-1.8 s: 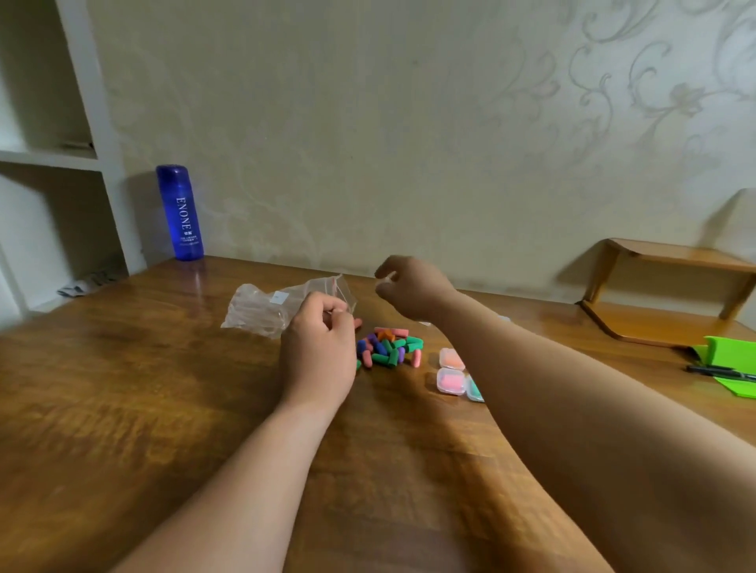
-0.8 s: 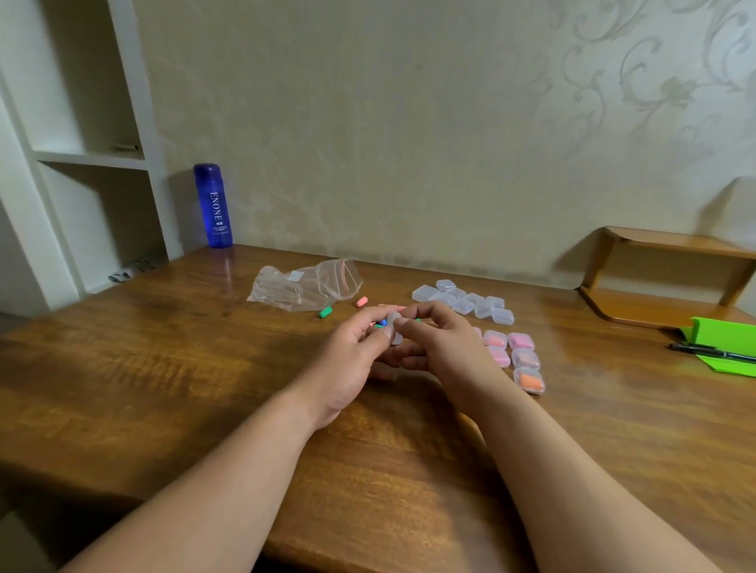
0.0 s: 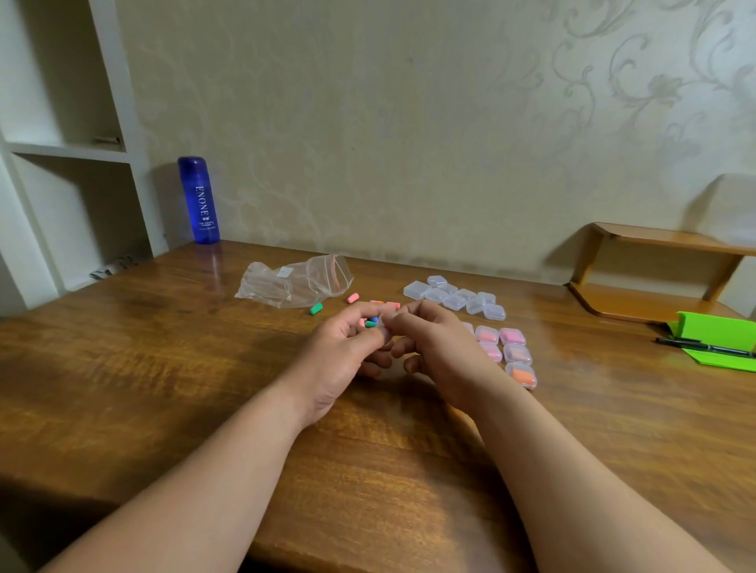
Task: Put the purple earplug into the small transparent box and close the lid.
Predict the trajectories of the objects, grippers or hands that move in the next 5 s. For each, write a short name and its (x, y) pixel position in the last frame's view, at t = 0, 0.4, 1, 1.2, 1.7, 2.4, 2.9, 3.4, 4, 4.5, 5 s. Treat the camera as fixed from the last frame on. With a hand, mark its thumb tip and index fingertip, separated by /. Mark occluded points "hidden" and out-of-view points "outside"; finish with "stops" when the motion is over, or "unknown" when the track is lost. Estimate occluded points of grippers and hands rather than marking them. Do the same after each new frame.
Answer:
small transparent box: (385, 325) (384, 329) (385, 326) (386, 326) (368, 340) (307, 312) (323, 318) (321, 318) (258, 311) (258, 308) (326, 319)
green earplug: hidden hidden hidden hidden hidden (352, 328) (329, 310) (323, 333) (274, 327) (271, 323) (327, 336)
green earplug: (315, 308) (315, 308) (315, 308) (315, 308) (315, 308) hidden hidden hidden hidden hidden (362, 304)
left hand: (386, 329)/(401, 309) (383, 331)/(398, 317) (374, 328)/(384, 314) (382, 349)/(383, 325) (369, 305)/(397, 332) (302, 297)/(329, 305) (314, 294)/(345, 301) (310, 292)/(346, 301) (242, 300)/(274, 299) (241, 297)/(273, 296) (319, 304)/(347, 313)
right hand: (385, 317)/(390, 324) (385, 320)/(392, 326) (398, 311)/(396, 317) (397, 313)/(392, 313) (384, 312)/(379, 312) (345, 329)/(343, 323) (342, 315)/(331, 308) (342, 314)/(330, 309) (304, 328)/(299, 311) (305, 320)/(310, 326) (366, 309)/(370, 302)

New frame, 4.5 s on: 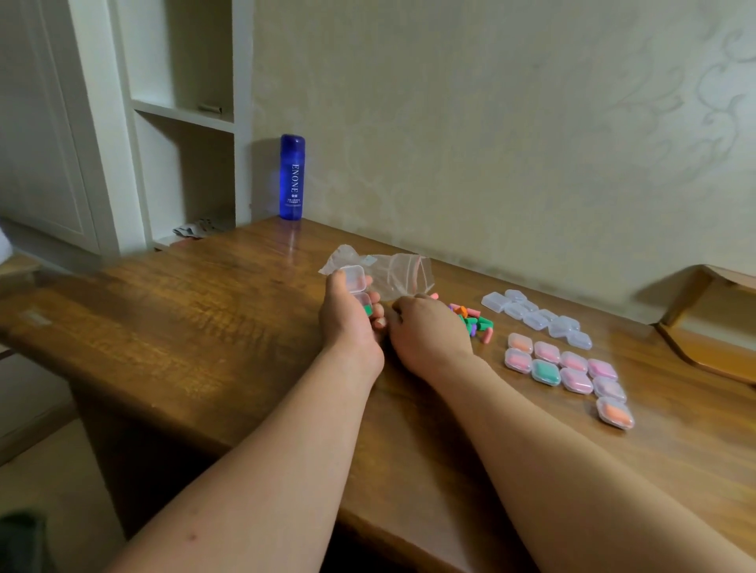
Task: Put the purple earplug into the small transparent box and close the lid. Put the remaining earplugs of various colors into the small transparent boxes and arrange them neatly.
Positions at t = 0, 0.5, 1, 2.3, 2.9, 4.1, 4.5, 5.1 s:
small transparent box: (358, 292) (419, 315) (442, 321) (431, 328) (447, 332) (575, 388) (580, 407) (586, 411)
green earplug: (367, 310) (420, 332) (442, 338) (435, 334) hidden (586, 395) (588, 401) (592, 410)
green earplug: hidden (463, 308) (443, 322) (433, 326) hidden (576, 386) (580, 394) (585, 407)
left hand: (345, 278)/(372, 283) (417, 299)/(441, 313) (439, 304)/(471, 315) (442, 312)/(467, 320) (450, 321)/(457, 316) (490, 310)/(505, 312) (478, 308)/(491, 308) (462, 278)/(476, 296)
right hand: (395, 312)/(396, 318) (467, 313)/(472, 307) (453, 324)/(448, 319) (437, 342)/(450, 320) (443, 345)/(453, 296) (573, 404)/(576, 378) (579, 403)/(583, 378) (577, 334)/(572, 327)

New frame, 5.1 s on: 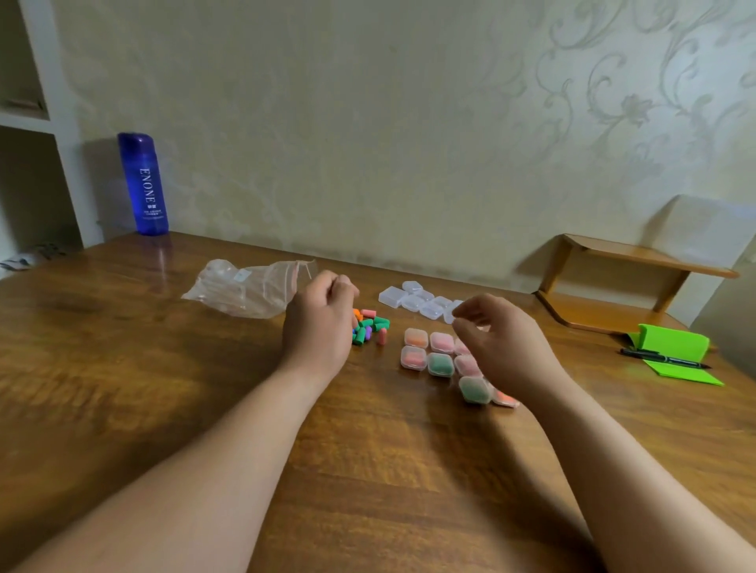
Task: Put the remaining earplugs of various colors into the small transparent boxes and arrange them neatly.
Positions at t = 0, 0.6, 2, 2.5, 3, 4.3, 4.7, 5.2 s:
small transparent box: (411, 302) (416, 296) (383, 303) (388, 301) (371, 318) (329, 301) (312, 289) (310, 289)
pink earplug: (382, 337) (382, 337) (382, 337) (382, 337) (382, 337) (382, 337) (382, 337) (382, 314)
left hand: (338, 277)/(356, 294) (339, 271)/(355, 292) (383, 303)/(394, 285) (385, 303)/(389, 297) (367, 307)/(383, 310) (322, 272)/(358, 301) (301, 263)/(337, 290) (299, 267)/(334, 291)
right hand: (458, 316)/(454, 309) (409, 300)/(418, 287) (384, 289)/(386, 307) (385, 298)/(383, 310) (376, 306)/(377, 311) (428, 280)/(412, 287) (396, 312)/(383, 300) (389, 314)/(385, 308)

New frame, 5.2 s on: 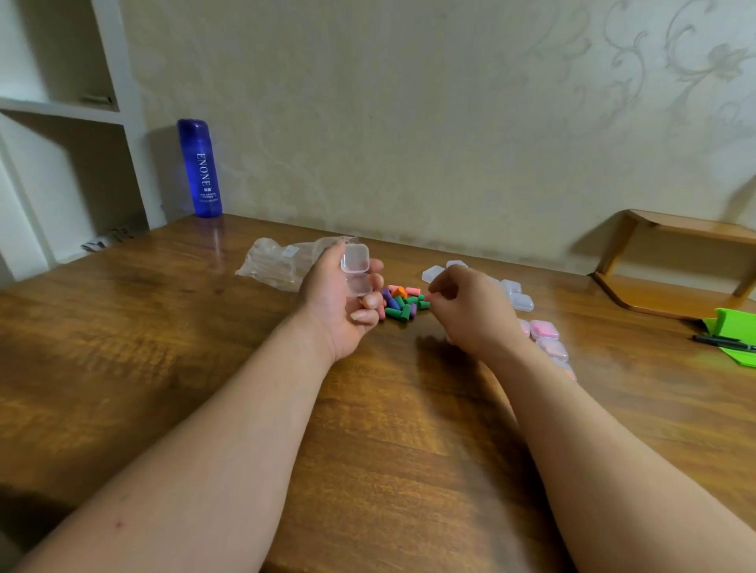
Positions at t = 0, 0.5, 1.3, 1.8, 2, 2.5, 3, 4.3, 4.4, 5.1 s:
small transparent box: (357, 269) (384, 285) (336, 252) (335, 261) (338, 263) (363, 280) (393, 287) (394, 287) (390, 288) (406, 293)
pink earplug: (429, 295) (386, 298) (340, 274) (339, 282) (343, 286) (362, 300) (391, 305) (392, 307) (389, 307) hidden
pink earplug: (382, 312) (382, 312) (382, 312) (382, 312) (381, 306) (395, 292) (417, 262) (394, 299) (391, 299) hidden
left hand: (346, 247)/(381, 272) (376, 250)/(408, 276) (320, 226)/(362, 249) (320, 237)/(361, 260) (326, 239)/(365, 264) (353, 247)/(386, 281) (384, 255)/(412, 285) (381, 250)/(416, 290) (379, 249)/(414, 285) (409, 291)/(420, 290)
right hand: (436, 296)/(431, 290) (389, 296)/(393, 296) (436, 283)/(426, 279) (372, 307)/(387, 311) (380, 302)/(392, 311) (400, 294)/(410, 300) (421, 263)/(424, 266) (444, 246)/(420, 253) (424, 255)/(400, 265) (394, 307)/(411, 246)

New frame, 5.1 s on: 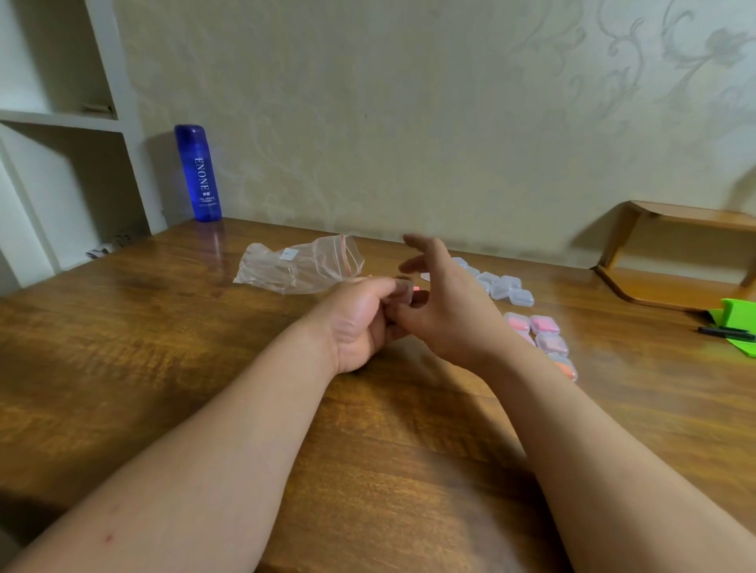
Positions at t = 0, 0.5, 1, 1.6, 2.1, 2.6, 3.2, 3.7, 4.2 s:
small transparent box: (402, 292) (400, 294) (419, 300) (492, 327) (497, 361) stops
small transparent box: (479, 290) (479, 290) (479, 290) (479, 290) (479, 290) (479, 290) (479, 290) (487, 287) (445, 246)
left hand: (406, 290)/(417, 288) (407, 291)/(416, 283) (417, 296)/(427, 291) (394, 284)/(409, 278) (401, 284)/(415, 277) (387, 271)/(403, 275) (414, 260)/(432, 268) (397, 240)/(414, 245) (381, 252)/(396, 257)
right hand: (391, 306)/(407, 245) (398, 306)/(391, 265) (414, 297)/(404, 282) (488, 323)/(482, 308) (483, 361)/(476, 342) (530, 284)/(530, 310) (503, 282)/(499, 296) (485, 292)/(488, 282) (440, 253)/(440, 234)

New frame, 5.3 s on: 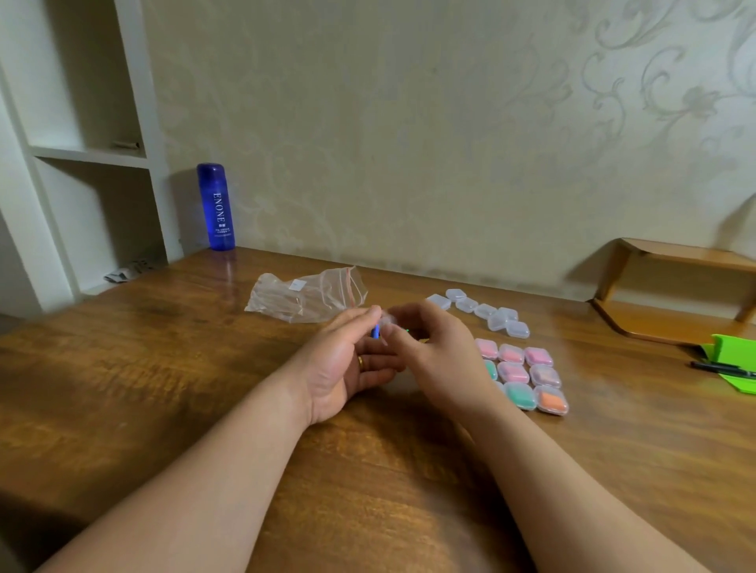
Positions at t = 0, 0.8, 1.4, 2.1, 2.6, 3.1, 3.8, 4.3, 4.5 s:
small transparent box: (385, 324) (398, 334) (398, 343) (385, 349) (352, 325) (355, 324) (364, 330) (367, 327) (352, 321)
green earplug: hidden hidden hidden hidden (430, 336) (417, 327) (396, 312) (358, 345) (351, 339)
left hand: (384, 309)/(395, 312) (402, 335)/(397, 338) (395, 336)/(389, 341) (393, 326)/(419, 332) (345, 302)/(380, 322) (348, 301)/(381, 320) (360, 306)/(385, 323) (361, 303)/(389, 319) (343, 298)/(376, 315)
right hand: (388, 324)/(390, 316) (402, 321)/(405, 332) (410, 332)/(407, 333) (409, 304)/(395, 323) (423, 335)/(413, 316) (413, 344)/(409, 329) (404, 314)/(404, 312) (363, 341)/(362, 338) (422, 303)/(410, 301)

